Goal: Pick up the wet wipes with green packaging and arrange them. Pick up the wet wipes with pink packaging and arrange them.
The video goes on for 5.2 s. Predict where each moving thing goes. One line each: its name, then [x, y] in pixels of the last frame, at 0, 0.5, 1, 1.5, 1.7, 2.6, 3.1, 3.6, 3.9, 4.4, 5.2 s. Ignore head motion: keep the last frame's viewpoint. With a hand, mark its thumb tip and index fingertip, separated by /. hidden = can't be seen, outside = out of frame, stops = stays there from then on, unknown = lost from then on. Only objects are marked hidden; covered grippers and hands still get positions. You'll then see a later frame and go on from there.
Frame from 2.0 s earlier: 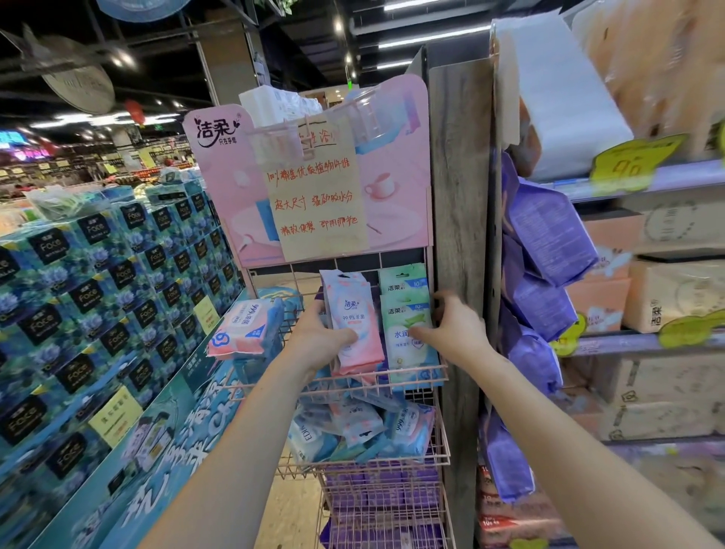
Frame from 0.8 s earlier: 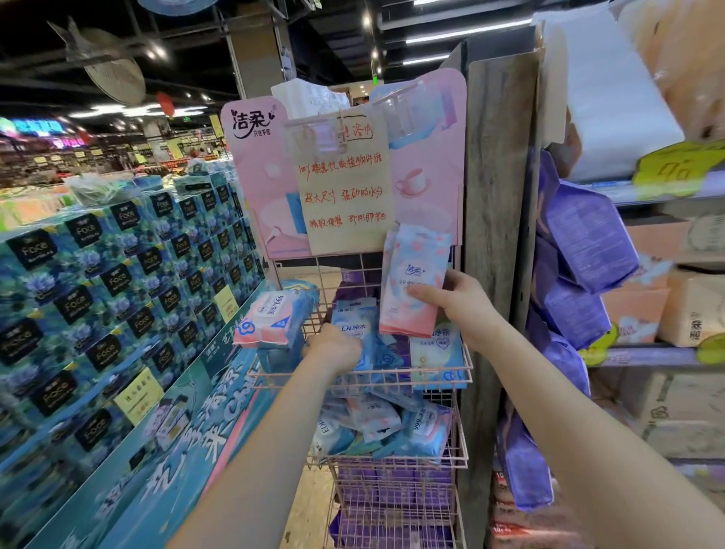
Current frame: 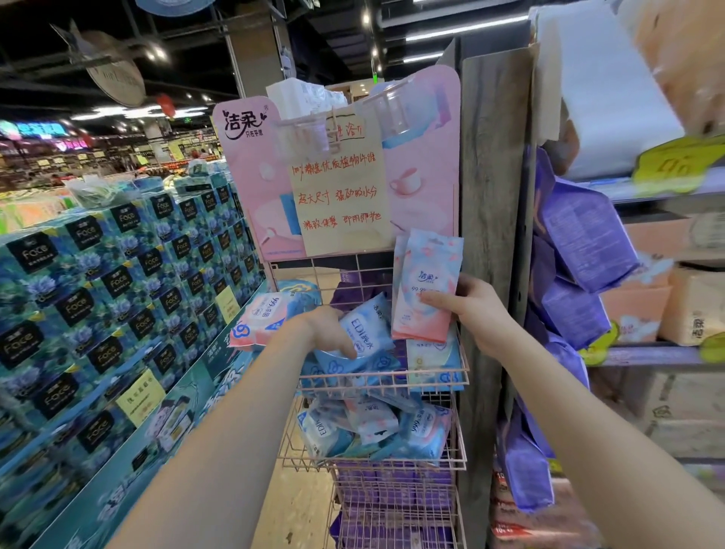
bunch of pink wet wipe packs: [427, 286] [425, 293] [427, 295] [423, 298] [422, 295] [365, 313] [364, 314] [365, 326] [364, 325] [355, 336] [364, 337]
bunch of blue wet wipe packs: [364, 336] [360, 325] [348, 329] [356, 321] [365, 309] [340, 312] [342, 315] [343, 322] [340, 316] [339, 313] [334, 308]
left hand: [356, 361]/[344, 336] [363, 348]/[346, 325] [366, 320]/[353, 338] [378, 327]/[353, 324] [378, 323]/[357, 300] [352, 329]/[327, 298] [352, 331]/[324, 305] [349, 332]/[327, 303] [343, 329]/[324, 299] [342, 330]/[321, 297] [343, 346]/[312, 333]
right hand: [424, 297]/[429, 283] [422, 304]/[427, 287] [423, 306]/[428, 290] [421, 308]/[426, 294] [419, 308]/[424, 291] [374, 323]/[391, 292] [383, 321]/[390, 298] [387, 322]/[406, 287] [390, 312]/[407, 275] [359, 311]/[365, 263] [339, 313]/[345, 271]

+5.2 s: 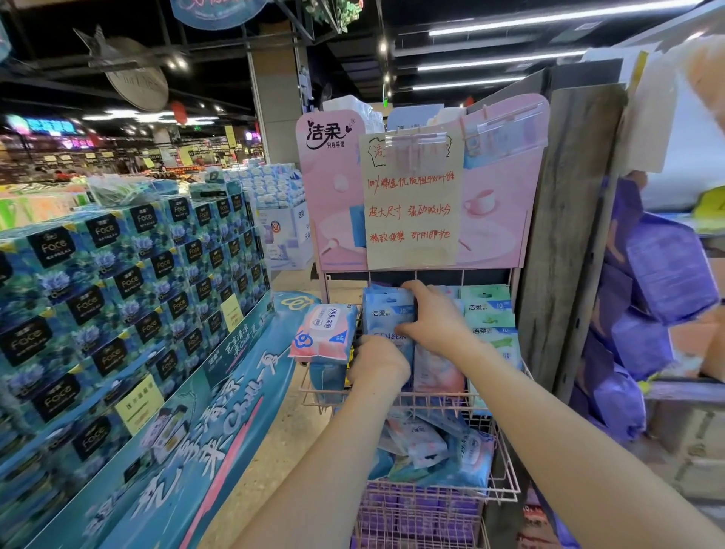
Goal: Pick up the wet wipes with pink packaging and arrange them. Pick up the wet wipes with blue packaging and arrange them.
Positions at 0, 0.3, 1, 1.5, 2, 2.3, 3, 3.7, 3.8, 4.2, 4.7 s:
bunch of blue wet wipe packs: [387, 323] [385, 320] [383, 344] stops
pink wet wipe pack: [419, 443] [419, 443] [419, 443] [419, 443] [419, 443] [409, 445] [441, 462] [426, 474] [439, 450] [460, 329] [439, 356]
left hand: [397, 363]/[361, 347] [415, 361]/[387, 340] [425, 372]/[409, 345] [419, 444]/[410, 429] [400, 487]/[383, 462] [400, 477]/[389, 460] [411, 445]/[404, 432] [427, 478]/[416, 448] [438, 455]/[424, 426] [450, 341]/[426, 324] [434, 366]/[408, 358]
right hand: [397, 328]/[402, 286] [392, 330]/[402, 278] [441, 369]/[435, 336] [457, 462]/[444, 440] [439, 463]/[428, 444] [441, 445]/[429, 441] [475, 453]/[466, 452] [460, 488]/[442, 472] [451, 473]/[448, 448] [476, 343]/[483, 315] [458, 369]/[462, 348]

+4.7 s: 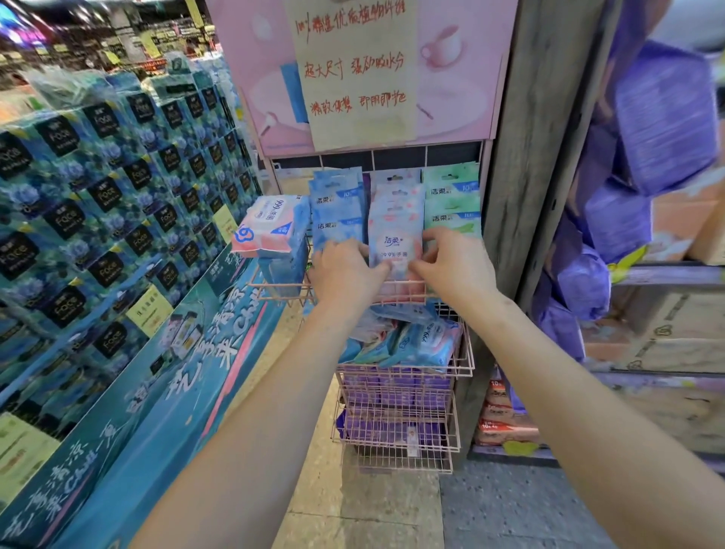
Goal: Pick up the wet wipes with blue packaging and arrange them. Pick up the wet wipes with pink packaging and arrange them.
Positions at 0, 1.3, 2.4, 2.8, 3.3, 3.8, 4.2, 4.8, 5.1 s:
few blue EDI wet wipe packs: hidden [354, 327] [303, 355] [297, 347] [300, 347] [282, 349] stops
pink wet wipe pack: hidden hidden [281, 355] [281, 355] [281, 355] [307, 324] [298, 324] [302, 341] [301, 342]
left hand: [391, 257]/[366, 250] [369, 347]/[367, 346] [297, 361]/[303, 361] [297, 353]/[302, 354] [305, 353]/[306, 350] [274, 347]/[279, 352] [271, 347]/[276, 355] [275, 343]/[278, 349] [276, 349]/[281, 352]
right hand: [414, 259]/[421, 237] [405, 323]/[406, 314] [363, 325]/[356, 301] [326, 355]/[329, 336] [319, 375]/[312, 352] [365, 331]/[361, 305] [348, 340]/[352, 313] [332, 335]/[350, 312] [323, 342]/[347, 324]

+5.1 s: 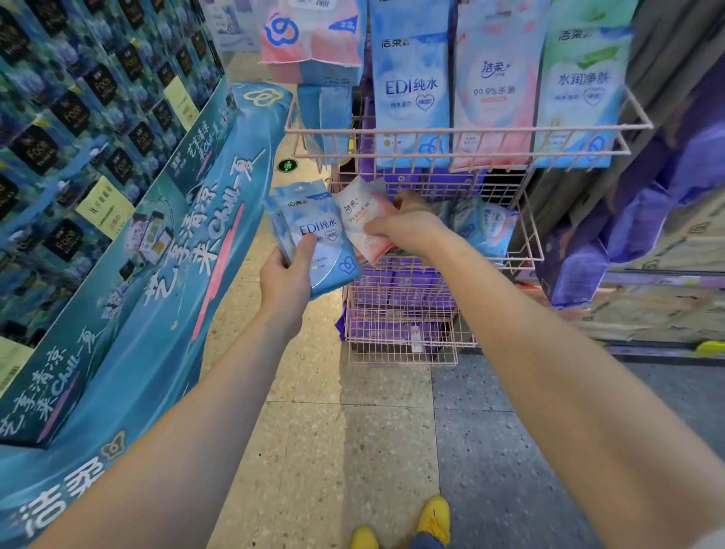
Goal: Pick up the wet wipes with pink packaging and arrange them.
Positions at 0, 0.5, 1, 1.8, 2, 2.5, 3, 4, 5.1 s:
few blue EDI wet wipe packs: [314, 238] [319, 246] [342, 274] [388, 79] [399, 31] outside outside outside [420, 65]
pink wet wipe pack: [366, 218] [374, 229] [414, 288] outside [568, 0] [581, 20] outside stops
left hand: [309, 236]/[312, 241] [313, 241]/[317, 247] [339, 270]/[343, 280] [390, 91]/[373, 84] [397, 46]/[371, 35] outside/[400, 10] [468, 13]/[442, 1] outside [407, 21]/outside
right hand: [365, 229]/[389, 209] [378, 231]/[386, 229] [412, 272]/[415, 264] outside [501, 90]/[525, 29] [497, 91]/[541, 82] outside [470, 6]/outside [444, 48]/outside

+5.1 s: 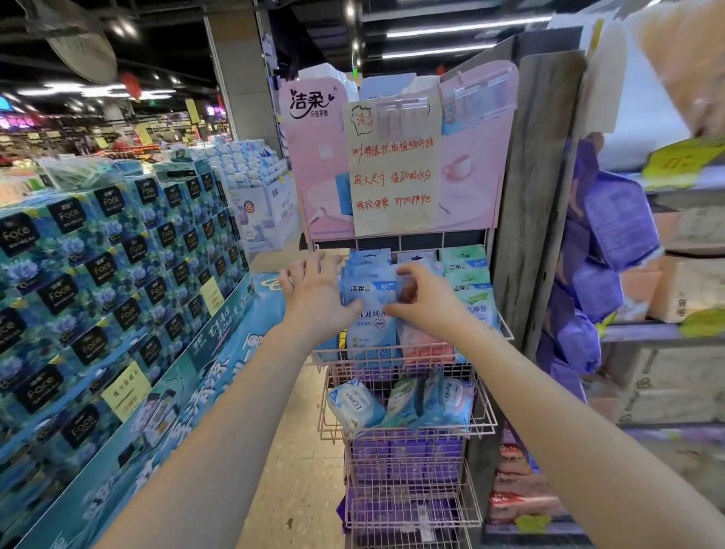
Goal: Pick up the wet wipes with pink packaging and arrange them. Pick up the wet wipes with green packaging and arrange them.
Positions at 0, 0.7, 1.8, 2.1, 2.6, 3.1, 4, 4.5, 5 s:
green wet wipe packs: [413, 401] [413, 401] [417, 395] [424, 395] [438, 412] [439, 415] [447, 421] [484, 293] [480, 307]
left hand: [362, 297]/[340, 259] [392, 370]/[391, 346] [402, 423]/[397, 410] [403, 413]/[404, 408] [432, 453]/[434, 447] [423, 472]/[432, 458] [434, 432]/[422, 406] [474, 313]/[449, 280] [465, 293]/[448, 295]
right hand: [382, 308]/[395, 273] [414, 353]/[410, 335] [420, 400]/[441, 414] [433, 411]/[444, 404] [458, 450]/[458, 426] [437, 424]/[450, 419] [455, 443]/[446, 422] [490, 322]/[489, 292] [484, 316]/[486, 309]

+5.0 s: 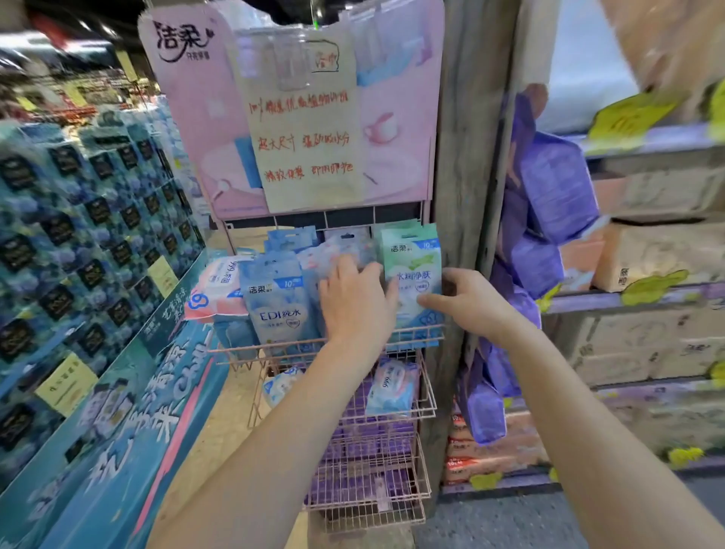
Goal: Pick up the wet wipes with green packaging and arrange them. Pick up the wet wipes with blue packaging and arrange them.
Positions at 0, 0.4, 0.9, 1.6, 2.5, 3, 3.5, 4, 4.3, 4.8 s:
small blue EDI wipes bundle: [282, 384] [282, 384] [282, 384] [291, 390] [321, 382] [313, 387] [316, 388] [323, 381] [325, 382] [304, 373]
small blue-pink 99.9% wipes bundle: [392, 386] [392, 386] [392, 386] [379, 383] [364, 385] [365, 388] [373, 391] [378, 393] [379, 392] [380, 380]
left hand: [394, 276]/[378, 278] [396, 275]/[376, 274] [394, 295]/[376, 281] [314, 399]/[272, 390] [332, 410]/[312, 362] [326, 391]/[306, 364] [308, 395]/[302, 367] [310, 399]/[309, 364] [320, 391]/[325, 359] [290, 377]/[282, 342]
right hand: [416, 300]/[420, 292] [419, 296]/[422, 283] [424, 302]/[438, 287] [379, 388]/[404, 374] [354, 392]/[403, 377] [381, 388]/[384, 356] [383, 401]/[396, 372] [389, 407]/[401, 368] [395, 400]/[395, 366] [399, 382]/[402, 368]

